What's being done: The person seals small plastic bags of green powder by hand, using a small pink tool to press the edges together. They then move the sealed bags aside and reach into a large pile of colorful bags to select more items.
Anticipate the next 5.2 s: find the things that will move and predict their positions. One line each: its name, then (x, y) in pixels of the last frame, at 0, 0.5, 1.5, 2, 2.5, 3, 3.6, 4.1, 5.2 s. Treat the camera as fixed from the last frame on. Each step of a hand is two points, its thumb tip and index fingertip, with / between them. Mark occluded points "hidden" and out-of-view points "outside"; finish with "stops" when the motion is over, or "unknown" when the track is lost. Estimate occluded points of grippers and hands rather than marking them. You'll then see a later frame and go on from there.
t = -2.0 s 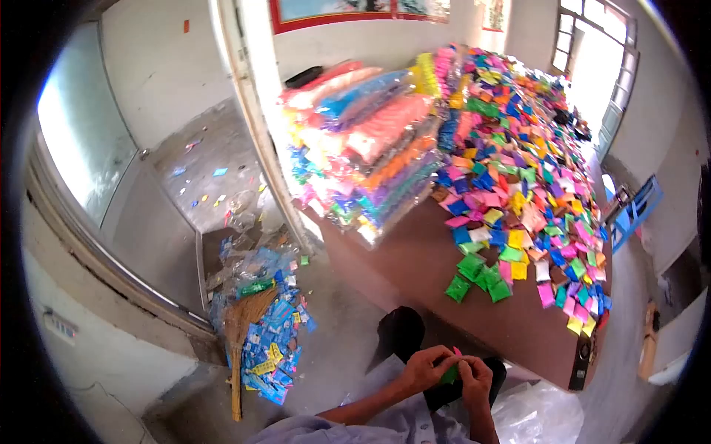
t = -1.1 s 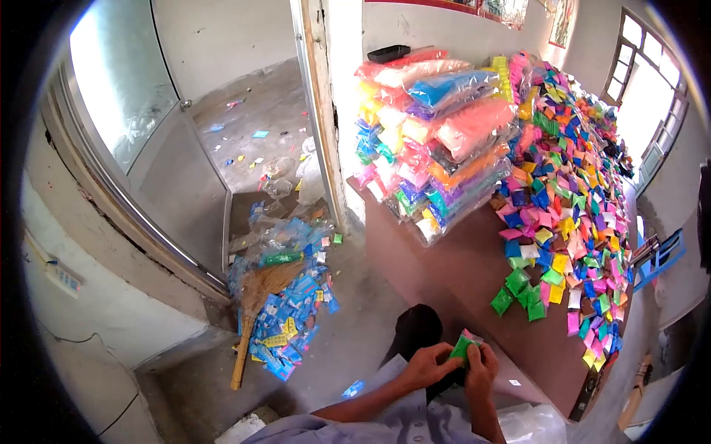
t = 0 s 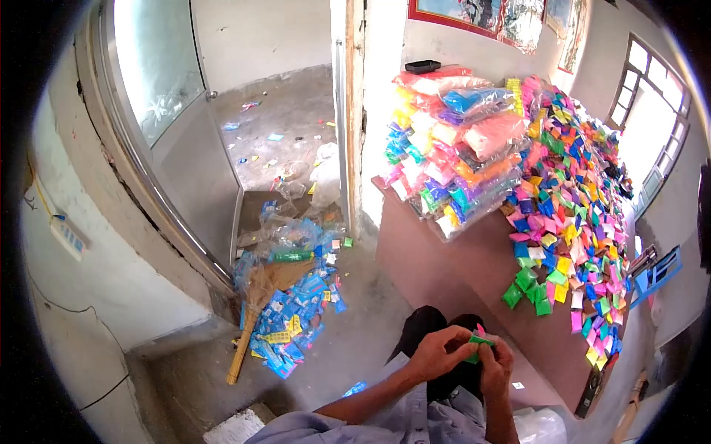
small bag of green powder: (477, 346) (485, 349) (536, 344) (557, 341) (554, 342) (552, 344) (557, 340) stops
left hand: (472, 345)/(470, 339) (485, 349)/(483, 334) (535, 351)/(533, 348) (555, 344)/(552, 342) (554, 339)/(554, 339) stops
right hand: (483, 344)/(479, 341) (494, 347)/(490, 341) (544, 346)/(541, 344) (560, 344)/(560, 341) (557, 343)/(557, 340) (557, 343)/(557, 340) (563, 342)/(563, 340) stops

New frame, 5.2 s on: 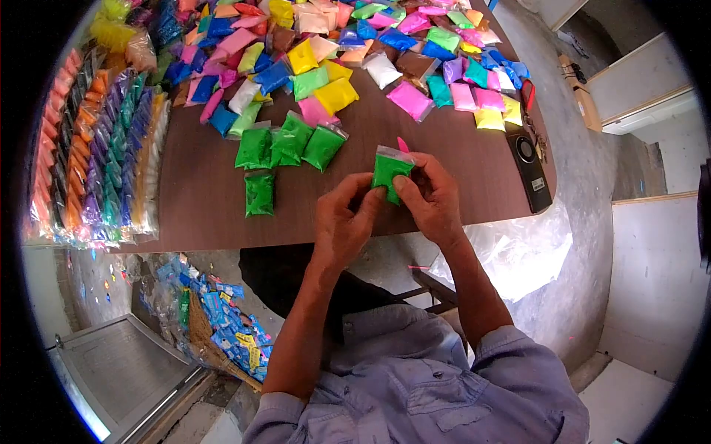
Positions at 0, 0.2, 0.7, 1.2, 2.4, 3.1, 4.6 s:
small bag of green powder: (390, 173) (391, 175) (388, 182) (385, 191) (383, 189) (384, 184) (385, 202)
small pink plastic tool: (403, 147) (403, 147) (403, 147) (403, 147) (412, 198) (336, 222) (387, 186)
left hand: (381, 192)/(379, 178) (385, 189)/(381, 174) (385, 193)/(381, 179) (385, 194)/(383, 184) (367, 226)/(362, 212) (329, 231)/(330, 214) (371, 196)/(370, 188)
right hand: (398, 180)/(399, 161) (399, 181)/(400, 162) (402, 180)/(399, 170) (399, 184)/(398, 177) (411, 206)/(410, 180) (375, 233)/(376, 206) (398, 223)/(393, 217)

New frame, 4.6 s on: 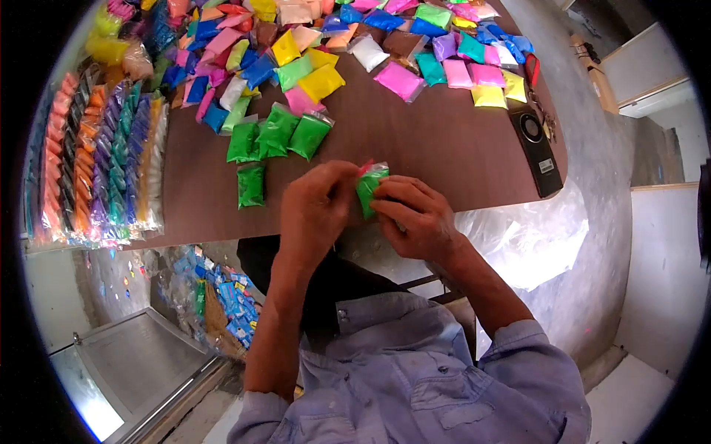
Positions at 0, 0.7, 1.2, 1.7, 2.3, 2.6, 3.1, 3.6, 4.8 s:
small pink plastic tool: (360, 172) (382, 179) (372, 187) (382, 180) (370, 160) (373, 183) (368, 189) (362, 194) (328, 198)
left hand: (354, 183)/(353, 174) (366, 185)/(366, 177) (355, 194)/(357, 186) (366, 185)/(367, 178) (362, 163)/(358, 159) (363, 188)/(358, 183) (359, 195)/(355, 192) (353, 201)/(351, 198) (328, 209)/(324, 205)
right hand: (385, 211)/(377, 204) (390, 211)/(381, 207) (392, 211)/(383, 206) (391, 213)/(382, 207) (388, 213)/(383, 206) (391, 207)/(383, 202) (383, 205)/(384, 197) (380, 201)/(383, 195) (382, 191)/(384, 184)

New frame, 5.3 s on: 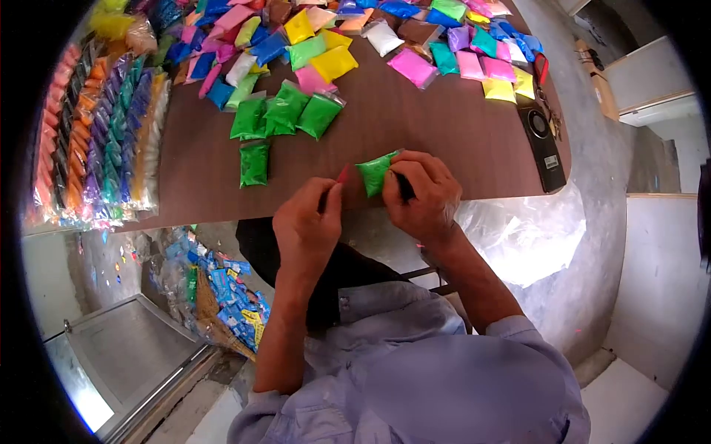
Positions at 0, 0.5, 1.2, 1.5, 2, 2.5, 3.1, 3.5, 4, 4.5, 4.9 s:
small bag of green powder: (377, 173) (373, 174) (369, 167) (368, 166) (368, 166) (368, 165) (370, 158) (367, 165) (369, 165) (365, 165) (357, 145)
small pink plastic tool: (341, 179) (335, 178) (365, 182) (345, 178) (342, 171) (356, 168) (378, 163) (338, 159) (351, 159) (333, 150) (332, 149)
left hand: (338, 189)/(333, 189) (334, 192)/(328, 189) (356, 193)/(352, 191) (341, 189)/(336, 189) (341, 181)/(336, 181) (353, 180)/(348, 180) (370, 172)/(360, 174) (332, 169)/(326, 173) (348, 169)/(340, 172) (332, 161)/(327, 163) (331, 161)/(326, 163)
right hand: (392, 174)/(397, 166) (390, 172)/(393, 160) (387, 172)/(392, 161) (384, 172)/(391, 160) (386, 171)/(393, 164) (385, 173)/(392, 164) (384, 171)/(392, 165) (387, 172)/(393, 164) (386, 173)/(392, 165) (382, 166)/(378, 143) (362, 153)/(362, 123)

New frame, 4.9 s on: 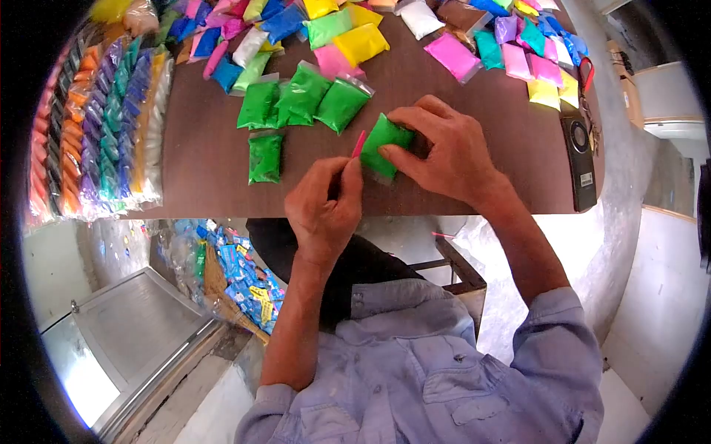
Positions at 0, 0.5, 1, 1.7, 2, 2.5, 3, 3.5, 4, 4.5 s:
small bag of green powder: (386, 145) (392, 164) (389, 168) (388, 168) (386, 172) (393, 166) (394, 165) (395, 164) (394, 165) (374, 173)
small pink plastic tool: (357, 149) (373, 156) (400, 170) (377, 175) (358, 172) (371, 194) (370, 163) (379, 144) (360, 147) (192, 137)
left hand: (355, 163)/(349, 164) (364, 166)/(360, 169) (395, 183)/(385, 188) (371, 187)/(362, 191) (352, 188)/(343, 195) (364, 207)/(357, 210) (365, 170)/(356, 173) (379, 148)/(365, 153) (355, 156)/(346, 158) (189, 146)/(189, 152)
right hand: (391, 155)/(393, 120) (400, 182)/(416, 153) (411, 197)/(424, 159) (403, 202)/(424, 169) (402, 203)/(419, 163) (419, 190)/(423, 175) (421, 177)/(426, 168) (420, 176)/(425, 166) (423, 174)/(427, 168) (392, 198)/(397, 169)

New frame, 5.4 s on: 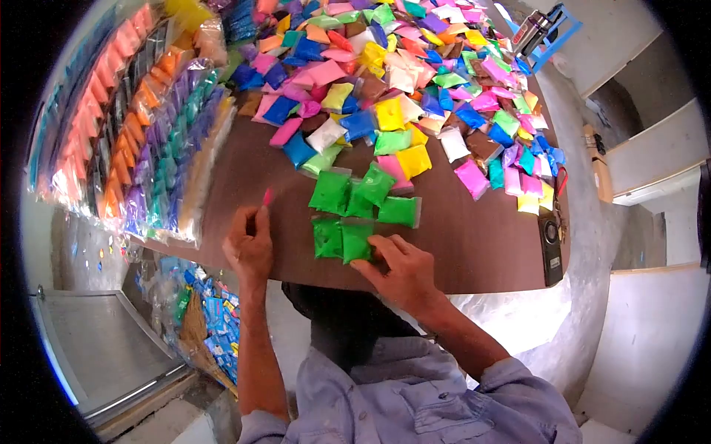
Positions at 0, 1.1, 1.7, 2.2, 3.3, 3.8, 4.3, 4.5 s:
small bag of green powder: hidden hidden hidden hidden hidden (457, 35) (513, 181) (493, 231)
right hand: (358, 264)/(373, 241) (414, 210)/(403, 197) (460, 158)/(460, 148) (510, 62)/(520, 71) (492, 56)/(493, 46) (462, 42)/(461, 38) (523, 176)/(508, 174) (498, 228)/(486, 225)

